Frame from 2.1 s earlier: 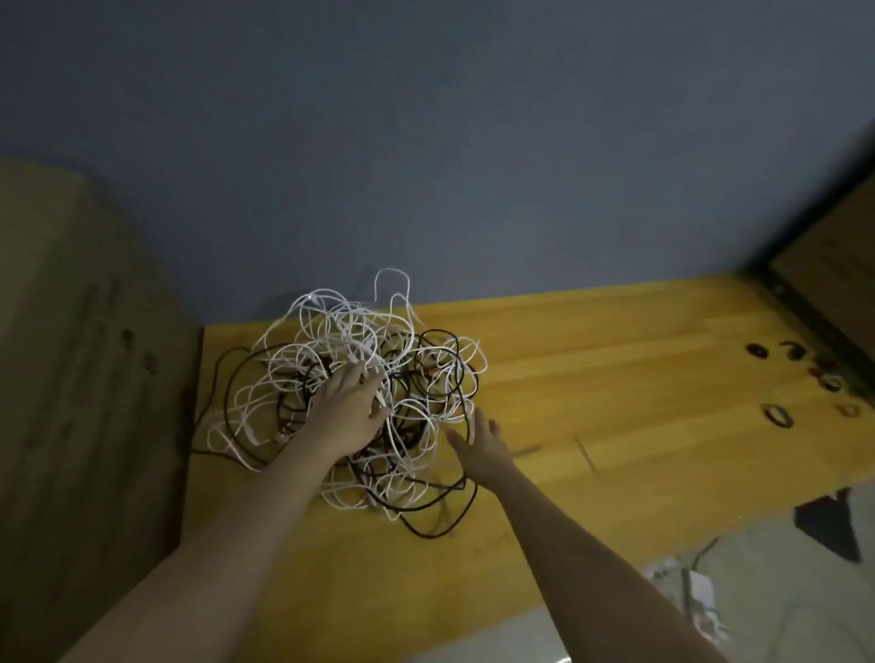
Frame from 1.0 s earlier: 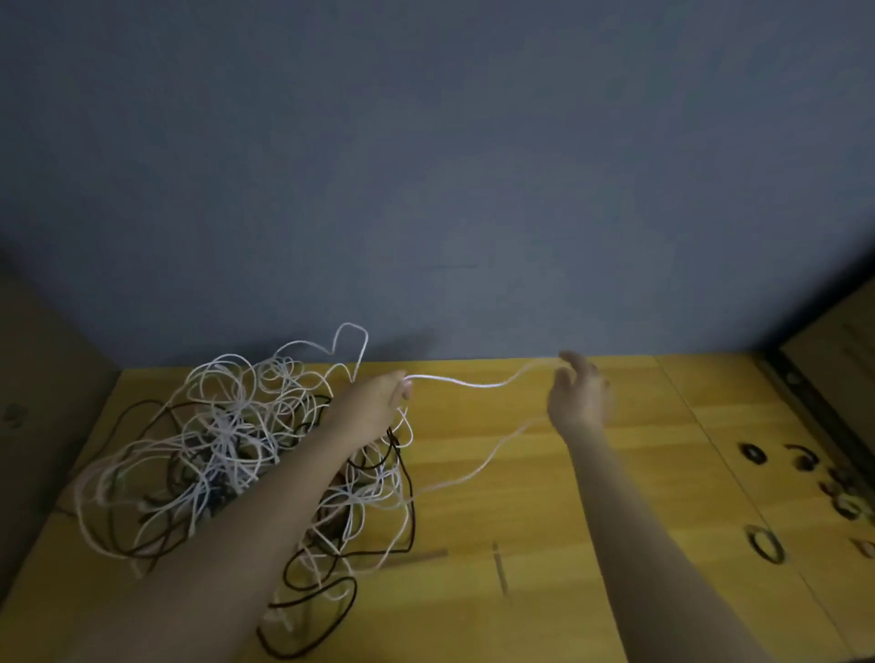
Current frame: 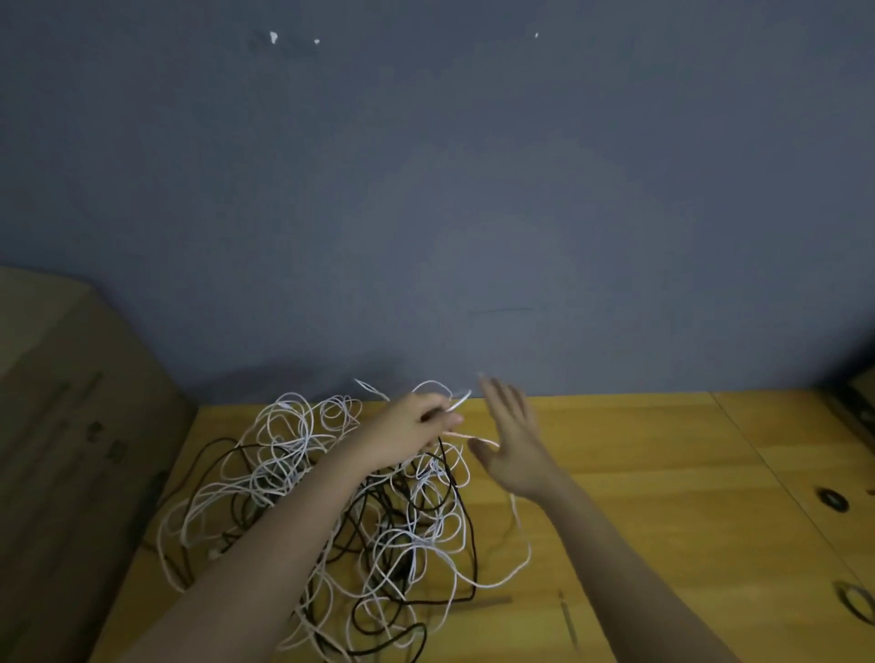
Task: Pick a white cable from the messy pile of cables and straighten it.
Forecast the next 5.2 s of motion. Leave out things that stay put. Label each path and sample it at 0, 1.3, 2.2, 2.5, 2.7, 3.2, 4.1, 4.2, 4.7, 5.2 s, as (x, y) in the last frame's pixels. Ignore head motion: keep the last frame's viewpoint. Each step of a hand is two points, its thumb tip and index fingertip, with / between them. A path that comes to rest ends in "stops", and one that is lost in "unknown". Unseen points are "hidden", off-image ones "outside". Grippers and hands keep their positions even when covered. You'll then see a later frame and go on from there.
white USB cable: (472, 437) (526, 427) (489, 446) (524, 409) (484, 365) (577, 177) (440, 401) (422, 394) (509, 448) (489, 457)
left hand: (459, 415)/(451, 432) (510, 445)/(530, 446) (496, 432)/(494, 437) (520, 395)/(496, 438) (475, 332)/(467, 371) (495, 215)/(503, 250) (450, 356)/(478, 364) (427, 357)/(448, 357) (499, 431)/(511, 481) (480, 417)/(480, 443)
right hand: (464, 436)/(476, 377) (555, 405)/(576, 410) (524, 471)/(519, 476) (535, 428)/(538, 444) (500, 463)/(504, 493) (657, 195)/(631, 197) (472, 465)/(474, 454) (466, 503)/(454, 474) (532, 424)/(519, 413) (499, 445)/(497, 462)

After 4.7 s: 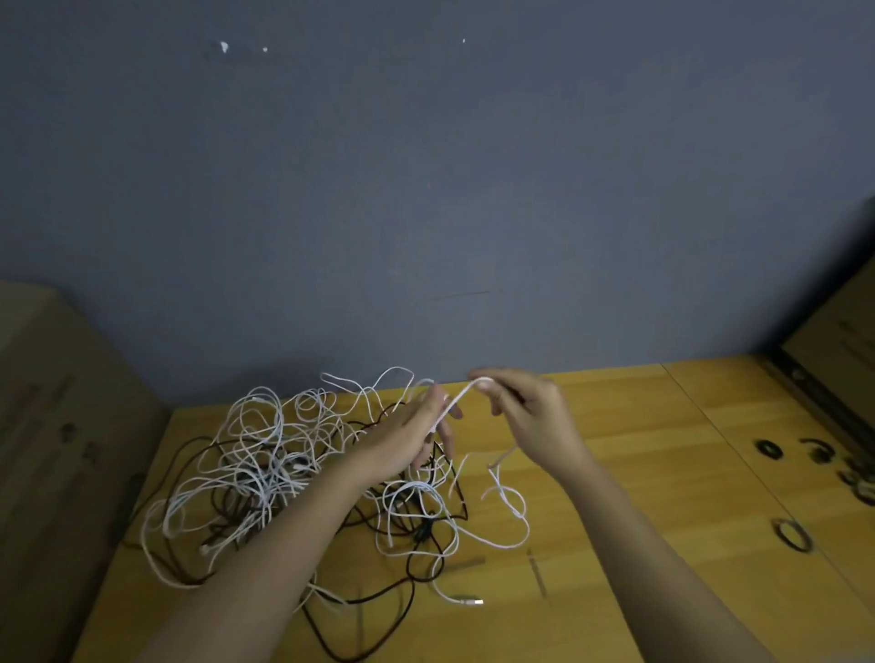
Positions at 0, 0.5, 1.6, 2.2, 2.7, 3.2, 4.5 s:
white USB cable: (458, 399) (441, 408) (450, 424) (407, 352) (360, 356) (384, 331) (366, 347)
left hand: (446, 383)/(462, 429) (431, 375)/(431, 396) (457, 389)/(454, 410) (399, 309)/(397, 338) (348, 318)/(354, 341) (370, 319)/(381, 340) (388, 334)/(392, 323)
right hand: (476, 377)/(466, 370) (449, 396)/(448, 413) (460, 417)/(474, 396) (461, 406)/(465, 423) (517, 415)/(510, 420) (509, 385)/(505, 382) (407, 480)/(398, 484)

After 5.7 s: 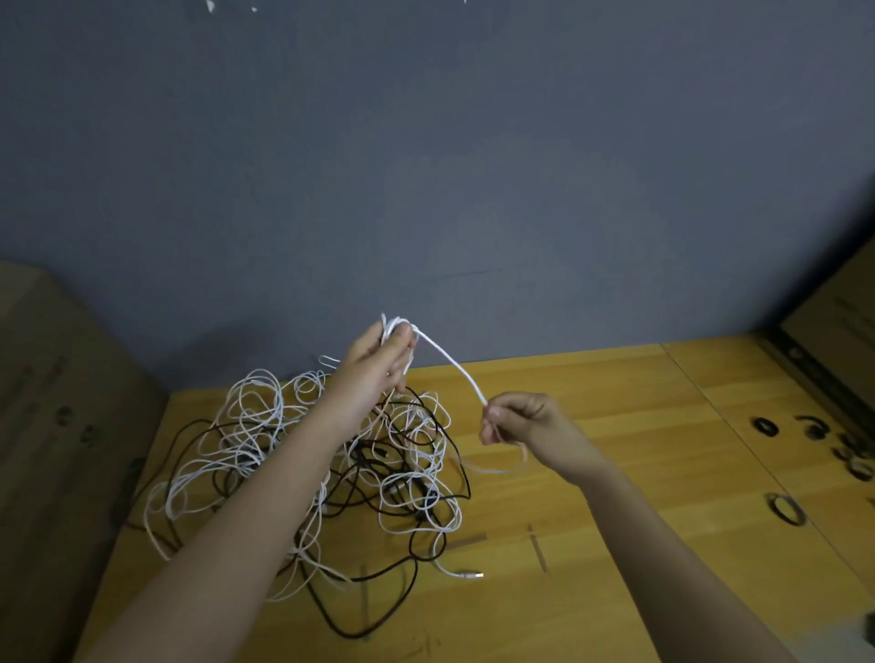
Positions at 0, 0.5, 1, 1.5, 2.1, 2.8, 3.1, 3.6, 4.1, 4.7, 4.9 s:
white USB cable: (401, 342) (448, 358) (379, 359) (416, 389) (423, 353) (440, 454) (455, 404) (430, 408) (451, 440) (412, 374) (417, 437)
left hand: (406, 327)/(416, 345) (444, 324)/(457, 357) (423, 361)/(409, 358) (412, 346)/(401, 390) (407, 307)/(416, 350) (452, 422)/(446, 476) (455, 365)/(463, 414) (464, 419)/(441, 413) (471, 409)/(446, 444) (454, 377)/(443, 386) (450, 440)/(430, 451)
right hand: (488, 411)/(485, 426) (459, 359)/(454, 386) (429, 467)/(419, 457) (527, 408)/(524, 415) (513, 325)/(509, 345) (495, 416)/(496, 414) (490, 438)/(480, 443) (463, 468)/(453, 467) (531, 450)/(519, 463) (445, 507)/(447, 506) (462, 489)/(464, 495)

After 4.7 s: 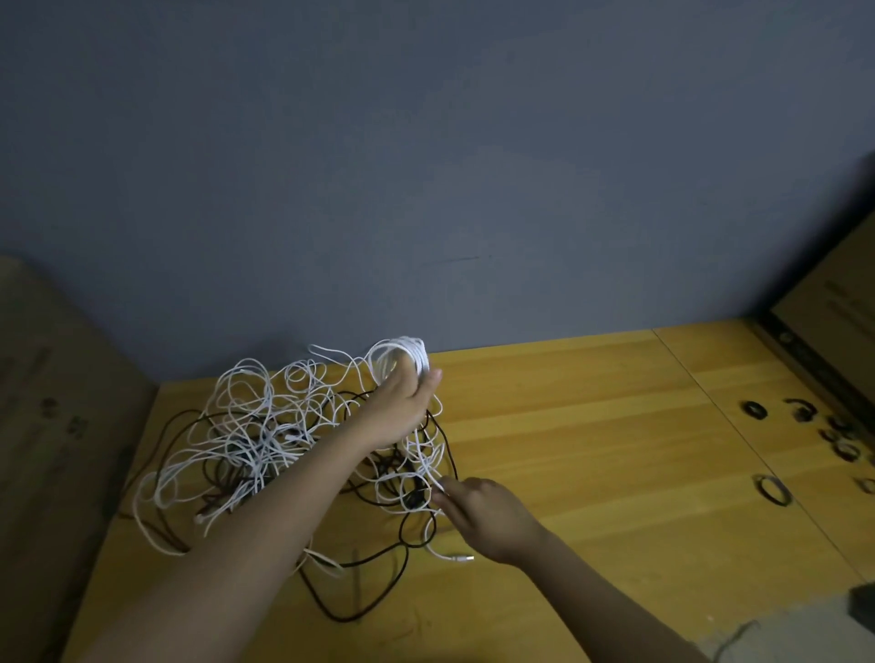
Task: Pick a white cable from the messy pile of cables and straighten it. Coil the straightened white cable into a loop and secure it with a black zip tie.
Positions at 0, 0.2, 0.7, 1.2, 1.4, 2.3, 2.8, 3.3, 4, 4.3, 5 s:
white USB cable: (398, 361) (404, 424) (439, 441) (435, 420) (430, 422) (464, 474) (530, 438) (708, 458) (800, 446) (793, 419) (784, 393)
left hand: (440, 364)/(430, 373) (437, 427)/(419, 439) (444, 397)/(424, 442) (426, 370)/(415, 422) (416, 369)/(418, 423) (462, 443)/(465, 457) (516, 400)/(521, 409) (701, 447)/(703, 447) (795, 420)/(774, 424) (792, 399)/(765, 402) (778, 375)/(756, 379)
right hand: (432, 493)/(435, 492) (448, 475)/(451, 481) (473, 417)/(456, 417) (431, 419)/(431, 393) (435, 420)/(424, 421) (493, 442)/(480, 460) (550, 466)/(521, 456) (725, 460)/(698, 455) (828, 463)/(797, 466) (838, 446)/(826, 449) (804, 409)/(794, 409)

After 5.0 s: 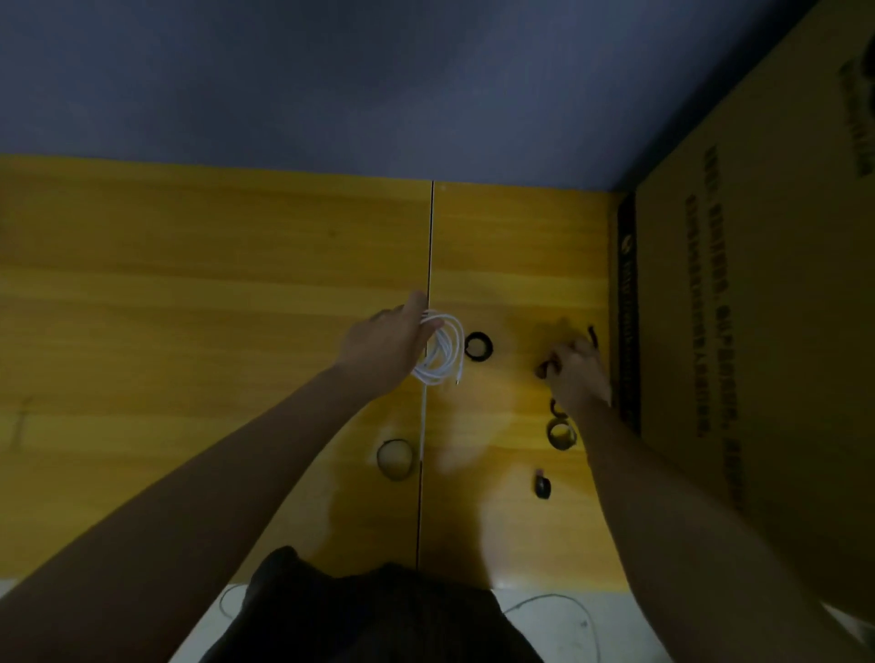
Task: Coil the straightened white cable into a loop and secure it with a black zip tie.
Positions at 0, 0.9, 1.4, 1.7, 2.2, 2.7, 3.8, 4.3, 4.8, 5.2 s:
white USB cable: (437, 347) (283, 380) (101, 431) (104, 413) (148, 413) (169, 420) (129, 442) (170, 427) (170, 433) (175, 414)
black cable tie: (545, 368) (357, 311) (236, 360) (205, 318) (211, 352) (249, 355) (200, 364) (241, 357) (270, 333) (244, 325)
left hand: (436, 317)/(418, 313) (328, 329)/(320, 339) (216, 348)/(195, 360) (214, 337)/(206, 332) (230, 311)/(231, 301) (229, 365)/(243, 325) (224, 313)/(204, 329) (250, 362)/(270, 318) (255, 372)/(290, 343) (275, 328)/(253, 333)
right hand: (556, 363)/(554, 357) (365, 304)/(376, 312) (250, 341)/(252, 343) (229, 310)/(232, 326) (220, 341)/(227, 330) (246, 327)/(250, 317) (240, 345)/(223, 319) (252, 350)/(260, 317) (306, 311)/(284, 323) (297, 307)/(268, 301)

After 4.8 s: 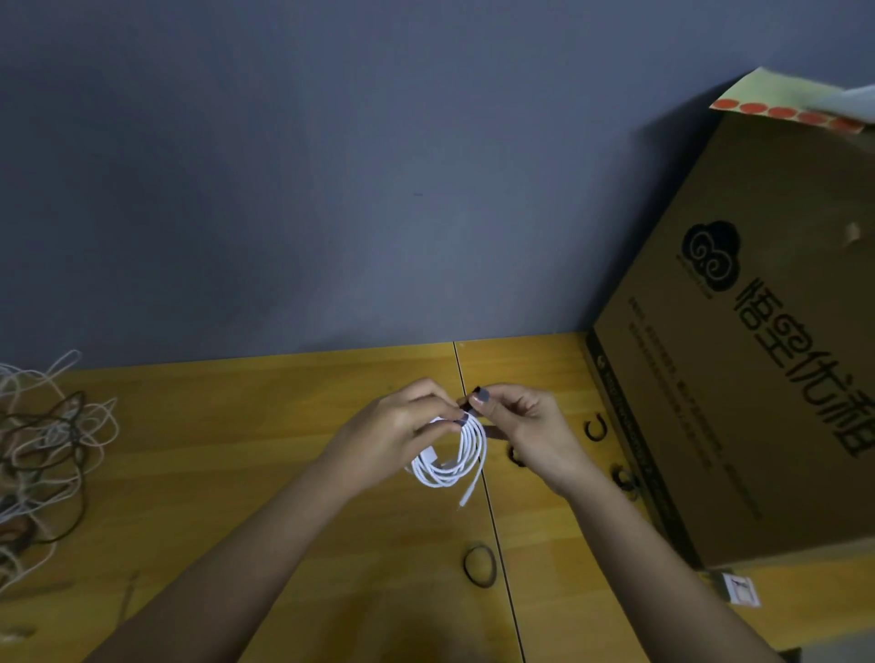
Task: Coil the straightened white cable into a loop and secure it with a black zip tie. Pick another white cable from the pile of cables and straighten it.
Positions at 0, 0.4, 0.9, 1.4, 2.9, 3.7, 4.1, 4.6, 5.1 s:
white USB cable: (448, 450) (450, 438) (459, 426) (475, 425) (491, 427) (563, 350) (566, 356) (566, 356) hidden
black cable tie: (474, 401) (469, 394) (466, 398) (488, 391) (497, 398) (573, 345) (574, 350) (574, 350) hidden
left hand: (464, 426)/(464, 417) (460, 407)/(460, 405) (458, 388)/(463, 379) (478, 386)/(478, 378) (497, 395)/(501, 396) (465, 371)/(465, 364) (463, 380)/(465, 373) (178, 487)/(182, 491) outside
right hand: (472, 397)/(462, 405) (468, 395)/(460, 390) (480, 401)/(464, 383) (480, 405)/(501, 348) (491, 408)/(499, 391) (562, 347)/(563, 351) (554, 379)/(556, 369) (308, 433)/(303, 428) outside

